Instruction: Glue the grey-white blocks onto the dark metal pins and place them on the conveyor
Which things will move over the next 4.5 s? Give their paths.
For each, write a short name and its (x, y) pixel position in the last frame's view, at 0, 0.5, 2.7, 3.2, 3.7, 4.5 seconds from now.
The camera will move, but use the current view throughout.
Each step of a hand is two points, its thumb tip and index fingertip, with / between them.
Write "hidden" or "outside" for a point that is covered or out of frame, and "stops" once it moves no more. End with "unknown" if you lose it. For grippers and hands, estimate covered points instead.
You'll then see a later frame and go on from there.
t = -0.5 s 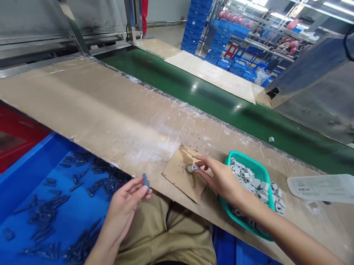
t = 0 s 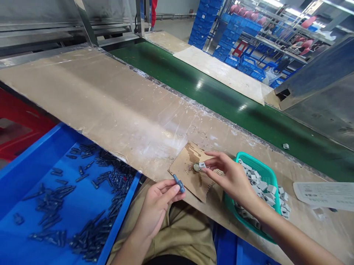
grey-white block: (202, 166) (212, 184) (291, 147) stops
dark metal pin: (179, 183) (199, 184) hidden hidden hidden hidden
grey-white block: hidden hidden (255, 163) (255, 168) (201, 167) (202, 188)
dark metal pin: hidden hidden hidden hidden (172, 193) (198, 187)
left hand: (180, 185)/(180, 183) (201, 187)/(199, 185) unknown
right hand: (204, 169)/(204, 155) (213, 191)/(213, 170) (247, 165)/(248, 164) (250, 167)/(245, 163) (206, 169)/(201, 165) (208, 192)/(206, 182)

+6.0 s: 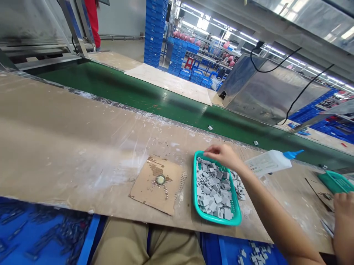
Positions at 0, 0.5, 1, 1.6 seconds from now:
grey-white block: hidden (210, 169) (196, 164) (160, 183)
dark metal pin: hidden hidden (54, 261) (119, 234)
right hand: (205, 153)/(206, 152) (212, 170)/(208, 168) (195, 167)/(194, 163) (162, 183)/(158, 182)

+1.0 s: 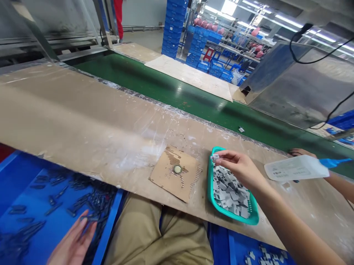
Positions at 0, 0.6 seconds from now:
grey-white block: (215, 158) (177, 171)
dark metal pin: (90, 219) (142, 207)
left hand: (88, 227)/(89, 210) (140, 204)/(143, 191)
right hand: (215, 160)/(213, 157) (180, 171)/(175, 170)

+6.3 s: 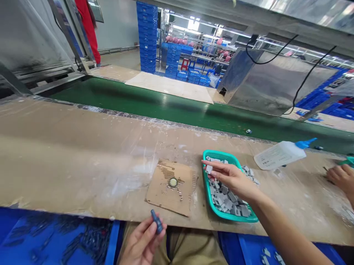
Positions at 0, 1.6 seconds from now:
grey-white block: (209, 169) (193, 216)
right hand: (209, 172)/(200, 164) (192, 217)/(187, 202)

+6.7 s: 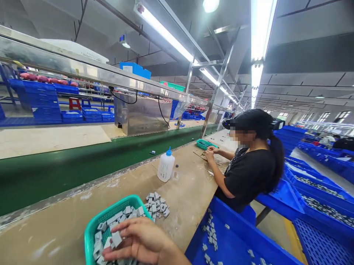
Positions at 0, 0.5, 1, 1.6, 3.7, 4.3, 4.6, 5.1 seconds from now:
grey-white block: (116, 239) outside hidden hidden (68, 209) stops
dark metal pin: hidden hidden hidden outside (88, 200) stops
grey-white block: hidden hidden hidden hidden hidden (98, 242) (93, 240) outside
right hand: (115, 238)/(112, 235) (105, 245)/(103, 238) outside outside unknown

